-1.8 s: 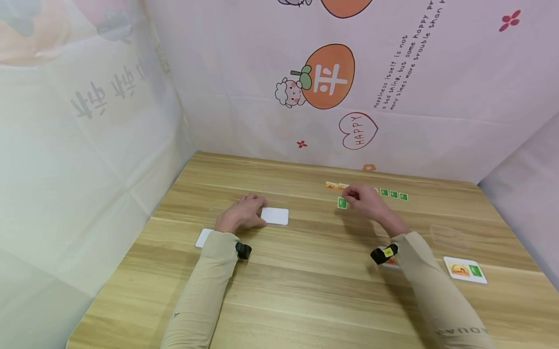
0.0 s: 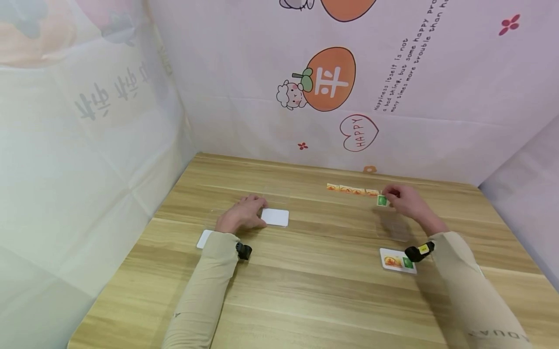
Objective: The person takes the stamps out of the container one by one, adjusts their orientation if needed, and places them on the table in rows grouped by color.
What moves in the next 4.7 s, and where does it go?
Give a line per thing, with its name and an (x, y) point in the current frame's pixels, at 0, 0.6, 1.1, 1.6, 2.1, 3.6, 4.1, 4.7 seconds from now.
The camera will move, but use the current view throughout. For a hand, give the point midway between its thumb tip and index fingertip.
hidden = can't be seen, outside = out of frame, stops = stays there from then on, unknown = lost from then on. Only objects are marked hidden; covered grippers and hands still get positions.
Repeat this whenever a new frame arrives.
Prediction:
green stamp: (383, 201) (393, 197) (398, 197) (404, 197) (408, 198) (415, 201) stops
right hand: (390, 194) (399, 191) (406, 192) (410, 192) (417, 195) (423, 199) stops

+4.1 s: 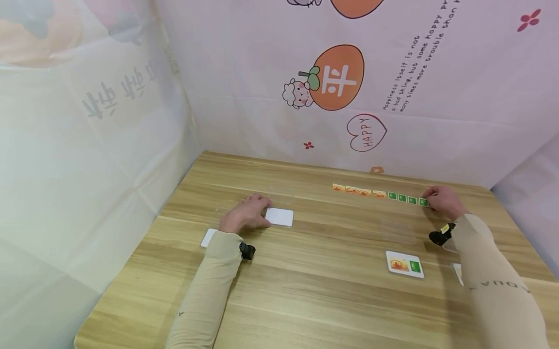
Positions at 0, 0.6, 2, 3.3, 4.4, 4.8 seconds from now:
left hand: (277, 216) (277, 215) (296, 209) (330, 216) (361, 232) (376, 239)
right hand: (432, 200) (432, 201) (424, 187) (412, 213) (409, 236) (410, 246)

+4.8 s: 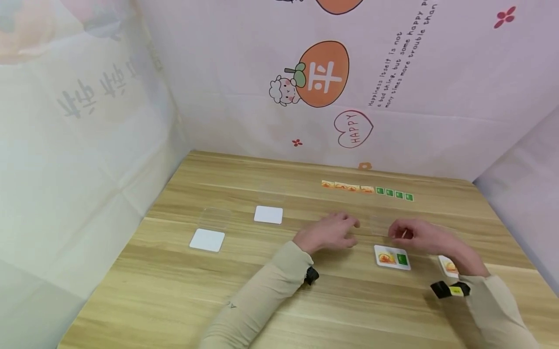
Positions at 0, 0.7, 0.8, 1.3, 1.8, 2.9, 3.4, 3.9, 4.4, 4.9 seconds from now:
left hand: (363, 234) (378, 244) (380, 246) (385, 253) (384, 254) (386, 254) (386, 256) (384, 256) (384, 254) (381, 252)
right hand: (396, 240) (394, 250) (394, 252) (394, 256) (394, 256) (396, 255) stops

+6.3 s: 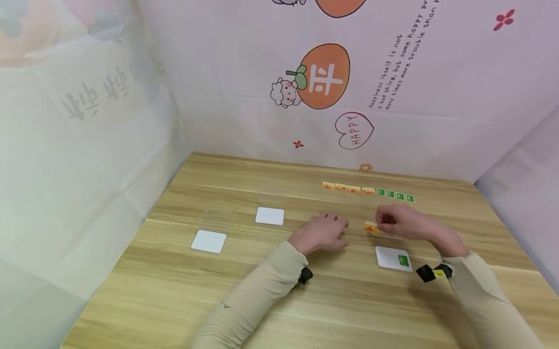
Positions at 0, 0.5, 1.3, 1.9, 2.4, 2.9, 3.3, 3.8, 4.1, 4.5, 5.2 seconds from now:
orange stamp: (372, 228) (366, 222) (353, 212) (346, 207) (340, 204) (333, 201) (327, 198) (320, 192) (318, 189) (317, 188) (316, 185)
left hand: (354, 235) (346, 229) (334, 226) (324, 226) (312, 225) (308, 226) (305, 228) (303, 230) (303, 232) (302, 234) (305, 238)
right hand: (385, 228) (379, 220) (364, 210) (357, 205) (351, 202) (344, 199) (337, 196) (331, 190) (328, 187) (327, 185) (326, 183)

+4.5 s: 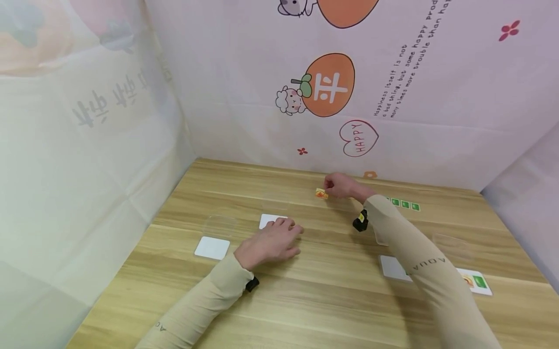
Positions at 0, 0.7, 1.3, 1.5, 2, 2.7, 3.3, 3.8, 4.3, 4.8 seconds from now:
left hand: (306, 241) (309, 245) (314, 251) (315, 255) (315, 259) (321, 256) (328, 247) (336, 247) (345, 245) (354, 245)
right hand: (332, 191) (330, 189) (329, 188) (329, 188) (330, 188) (339, 190) (348, 190) (357, 199) (368, 208) (377, 214)

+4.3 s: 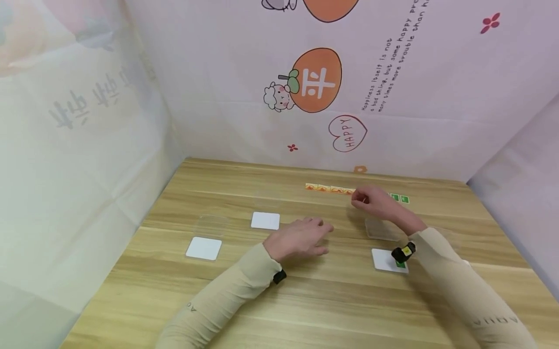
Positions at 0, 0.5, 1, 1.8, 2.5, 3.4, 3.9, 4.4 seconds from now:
left hand: (335, 241) (344, 240) (352, 241) (363, 243) (373, 252) (381, 260) stops
right hand: (358, 203) (367, 209) (377, 212) (385, 230) (395, 247) (401, 256) stops

